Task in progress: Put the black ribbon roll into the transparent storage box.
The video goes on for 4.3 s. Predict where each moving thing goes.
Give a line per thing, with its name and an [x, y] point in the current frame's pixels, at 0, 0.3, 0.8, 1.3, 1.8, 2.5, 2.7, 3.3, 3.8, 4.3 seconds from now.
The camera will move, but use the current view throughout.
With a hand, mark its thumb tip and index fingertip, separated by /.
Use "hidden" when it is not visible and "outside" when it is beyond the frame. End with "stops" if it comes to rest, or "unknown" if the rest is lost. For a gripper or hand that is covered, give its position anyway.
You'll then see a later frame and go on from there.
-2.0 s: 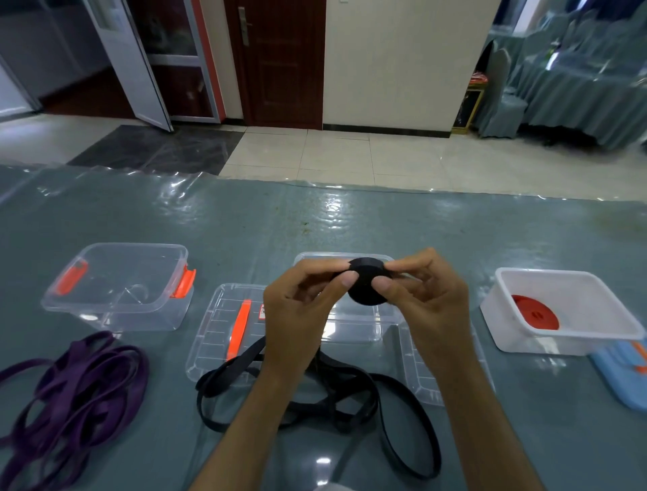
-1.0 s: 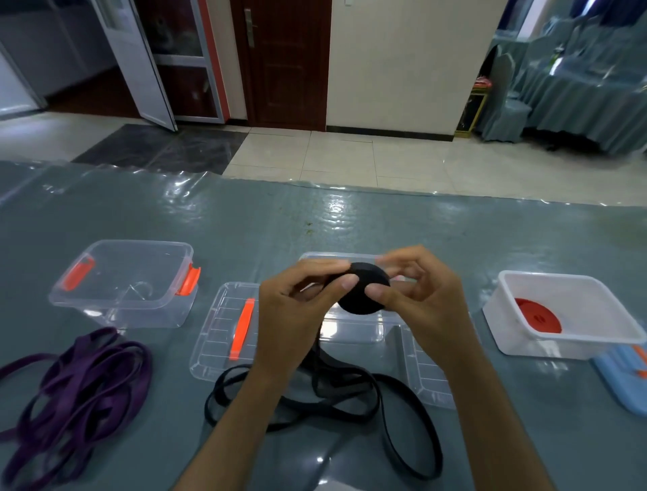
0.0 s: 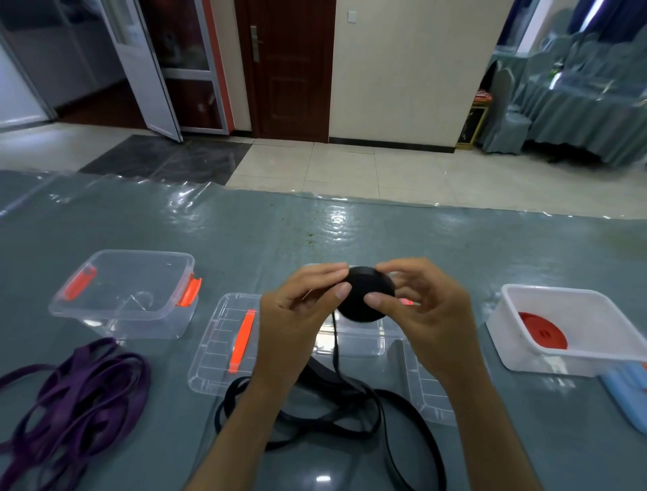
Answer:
narrow black ribbon roll: [365, 294] [374, 289] [375, 295] [377, 283] [378, 295] [390, 285] [381, 294] [379, 294] [376, 293] [368, 294]
left hand: [343, 286]/[343, 268] [350, 285]/[347, 259] [351, 296]/[343, 270] [348, 279]/[352, 258] [356, 288]/[349, 262] [358, 284]/[365, 256] [354, 284]/[354, 254] [355, 288]/[353, 254] [344, 288]/[343, 267] [343, 291]/[340, 260]
right hand: [367, 296]/[382, 271] [375, 295]/[396, 243] [375, 300]/[395, 273] [380, 289]/[393, 257] [379, 295]/[400, 261] [392, 287]/[405, 251] [374, 294]/[408, 264] [385, 290]/[404, 273] [390, 288]/[392, 258] [383, 288]/[391, 274]

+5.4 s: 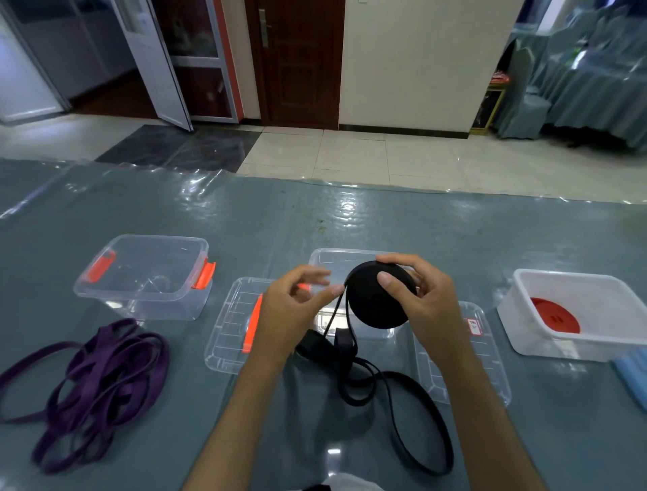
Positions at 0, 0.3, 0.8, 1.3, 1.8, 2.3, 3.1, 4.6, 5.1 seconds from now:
narrow black ribbon roll: [380, 295] [387, 291] [406, 292] [407, 300] [429, 283] [399, 288] [384, 309] [377, 297] [370, 304]
wide black ribbon: [374, 385] [372, 384] [375, 382] [368, 383] [361, 383] [371, 393] stops
left hand: [341, 286]/[330, 274] [331, 352]/[321, 318] [322, 341]/[323, 323] [305, 334]/[311, 319] [278, 330]/[277, 315] [338, 299]/[333, 277] [359, 302]/[356, 279] [348, 292]/[352, 266] [349, 286]/[351, 260]
right hand: [381, 278]/[378, 261] [393, 271]/[392, 258] [411, 274]/[415, 262] [406, 282]/[411, 274] [438, 264]/[448, 256] [401, 276]/[407, 259] [393, 289]/[405, 276] [385, 299]/[392, 261] [382, 304]/[398, 267]

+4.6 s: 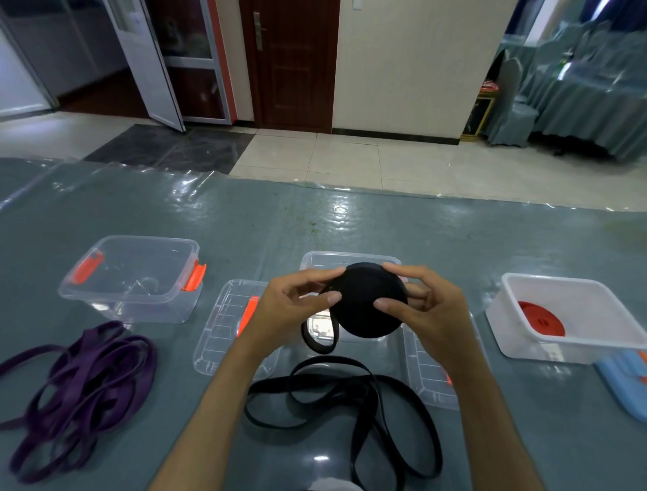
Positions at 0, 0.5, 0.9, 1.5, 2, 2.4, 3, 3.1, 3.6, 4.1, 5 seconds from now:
narrow black ribbon roll: [368, 300] [361, 307] [361, 315] [365, 301] [371, 291] [374, 282] [365, 283] [362, 278] [351, 293] [347, 306] [348, 304]
left hand: [339, 295]/[343, 269] [340, 288]/[342, 263] [340, 287]/[332, 280] [332, 277]/[323, 291] [330, 277]/[327, 281] [335, 283]/[337, 274] [343, 277]/[336, 264] [342, 272]/[336, 260] [341, 287]/[337, 277] [338, 299]/[333, 293] [332, 298]/[336, 299]
right hand: [375, 302]/[383, 264] [372, 306]/[389, 270] [359, 315]/[371, 264] [365, 300]/[378, 262] [369, 288]/[392, 254] [374, 278]/[399, 250] [384, 263]/[386, 261] [381, 261]/[380, 260] [366, 292]/[362, 293] [361, 305]/[362, 309] [397, 374]/[394, 365]

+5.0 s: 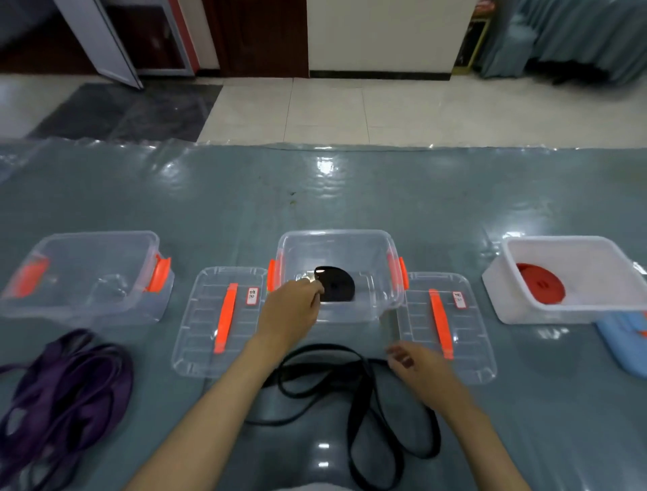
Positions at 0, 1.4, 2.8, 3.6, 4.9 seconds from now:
wide black ribbon: [356, 387] [367, 422] [281, 379] [292, 350] [329, 237]
left hand: [313, 291]/[319, 290] [433, 414]/[429, 364] [282, 325]/[278, 291] [320, 304]/[311, 280] [332, 255]/[328, 240]
right hand: [390, 365]/[387, 354] [429, 368]/[434, 374] [298, 303]/[316, 293] [329, 292]/[311, 296] [347, 258]/[354, 238]

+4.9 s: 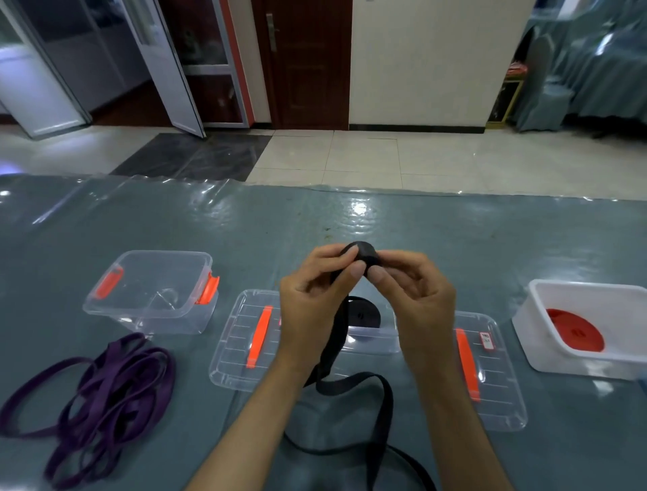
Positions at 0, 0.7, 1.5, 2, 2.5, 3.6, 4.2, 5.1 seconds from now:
wide black ribbon: [358, 259] [353, 257] [354, 255] [358, 268] [365, 276] [386, 307] [379, 282] [371, 252]
left hand: [360, 266]/[357, 254] [351, 261]/[344, 238] [344, 258]/[338, 242] [350, 267]/[336, 246] [352, 279]/[350, 266] [370, 305]/[366, 291] [372, 278]/[367, 259] [359, 255]/[356, 241]
right hand: [372, 270]/[378, 256] [365, 269]/[373, 268] [359, 266]/[369, 253] [362, 279]/[378, 269] [360, 284]/[378, 261] [391, 309]/[406, 291] [386, 282]/[406, 274] [373, 256]/[392, 241]

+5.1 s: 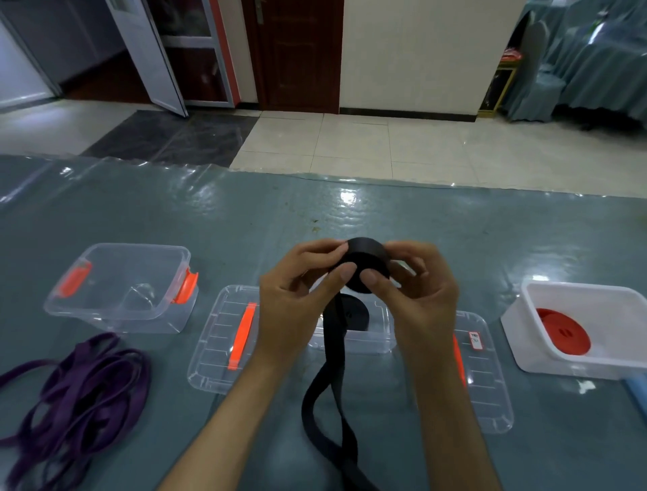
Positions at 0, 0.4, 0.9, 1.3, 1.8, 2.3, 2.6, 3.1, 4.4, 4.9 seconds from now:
wide black ribbon: [364, 264] [375, 273] [379, 331] [387, 360] [387, 378] [399, 368] [401, 345] [374, 343] [362, 346] [349, 369]
left hand: [349, 268]/[347, 251] [358, 281]/[355, 252] [361, 335]/[358, 304] [367, 353]/[367, 325] [371, 359]/[364, 335] [375, 366]/[373, 326] [365, 346]/[363, 315] [343, 329]/[343, 307] [328, 334]/[335, 313] [327, 344]/[325, 329]
right hand: [366, 269]/[387, 253] [384, 279]/[399, 259] [387, 336]/[417, 331] [391, 363]/[429, 363] [393, 383]/[425, 351] [399, 376]/[443, 366] [403, 354]/[443, 334] [383, 353]/[418, 350] [374, 353]/[397, 336] [364, 375]/[391, 348]

